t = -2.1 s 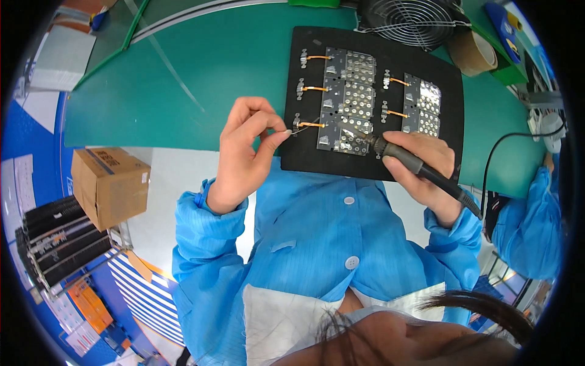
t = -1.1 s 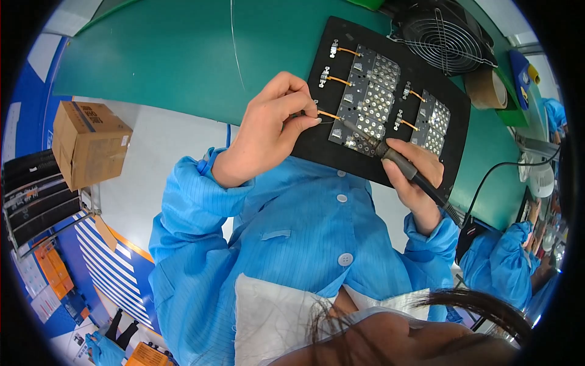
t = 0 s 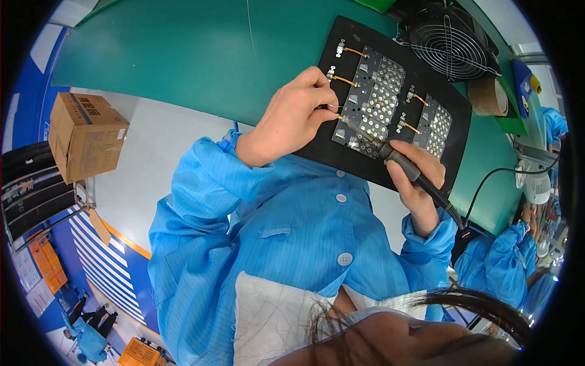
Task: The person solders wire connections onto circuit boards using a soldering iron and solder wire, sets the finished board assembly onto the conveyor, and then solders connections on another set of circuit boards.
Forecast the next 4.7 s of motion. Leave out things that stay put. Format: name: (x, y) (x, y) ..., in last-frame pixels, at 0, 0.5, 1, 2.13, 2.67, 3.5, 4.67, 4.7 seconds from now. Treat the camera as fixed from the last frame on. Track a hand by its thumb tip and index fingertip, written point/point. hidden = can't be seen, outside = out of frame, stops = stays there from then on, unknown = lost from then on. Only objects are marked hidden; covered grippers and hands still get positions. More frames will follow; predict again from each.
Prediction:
black soldering iron: (408, 167) (410, 166) (412, 166) (500, 141) (446, 165) (456, 146) stops
thin silver solder wire: (252, 46) (255, 42) (252, 33) outside (361, 4) (309, 4) (321, 5) (320, 6)
left hand: (331, 113)/(332, 109) (332, 113)/(331, 108) (331, 112)/(332, 108) (348, 100)/(345, 97) (407, 160)/(417, 154) (384, 93)/(389, 88) (395, 98)/(400, 90) (394, 98)/(399, 89)
right hand: (387, 163)/(393, 143) (388, 162)/(394, 142) (390, 162)/(395, 141) (495, 127)/(502, 120) (428, 167)/(442, 140) (442, 141)/(447, 125) stops

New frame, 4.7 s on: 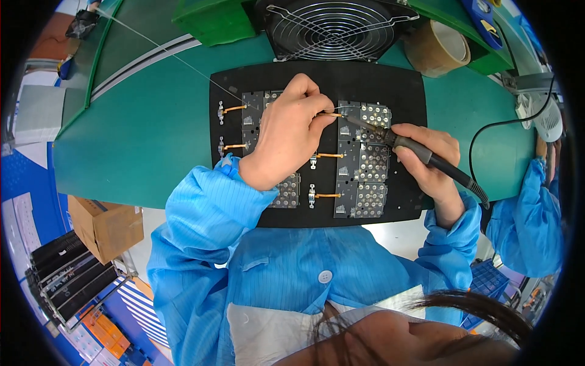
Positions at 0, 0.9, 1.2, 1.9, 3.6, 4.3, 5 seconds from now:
black soldering iron: (417, 150) (416, 147) (416, 146) (416, 144) (409, 182) stops
thin silver solder wire: (201, 73) (208, 70) (208, 70) (209, 71) (190, 117) (212, 102) (214, 95)

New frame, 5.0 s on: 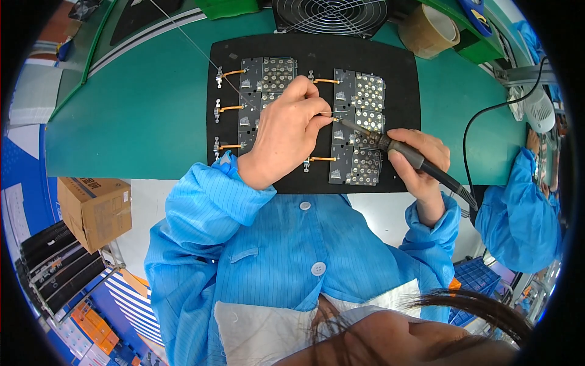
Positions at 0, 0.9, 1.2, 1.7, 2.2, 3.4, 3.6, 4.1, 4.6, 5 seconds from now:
black soldering iron: (409, 155) (411, 152) (411, 151) (412, 152) (412, 150) (415, 186) (408, 192) (407, 193) stops
thin silver solder wire: (212, 62) (213, 65) (211, 67) (211, 68) (213, 65) (205, 97) (211, 99) (224, 85) (219, 91) (229, 82)
left hand: (322, 120)/(324, 112) (323, 120)/(325, 112) (323, 120)/(325, 112) (324, 120)/(325, 113) (324, 120)/(326, 112) (304, 160)/(304, 158) (307, 163)/(308, 162) (315, 160)/(316, 155) (310, 166)/(309, 163) (320, 162)/(320, 159)
right hand: (390, 153)/(393, 132) (390, 150)/(394, 131) (389, 151)/(394, 130) (389, 151)/(394, 130) (389, 150)/(394, 131) (398, 181)/(405, 159) (387, 189)/(392, 170) (385, 190)/(391, 171) stops

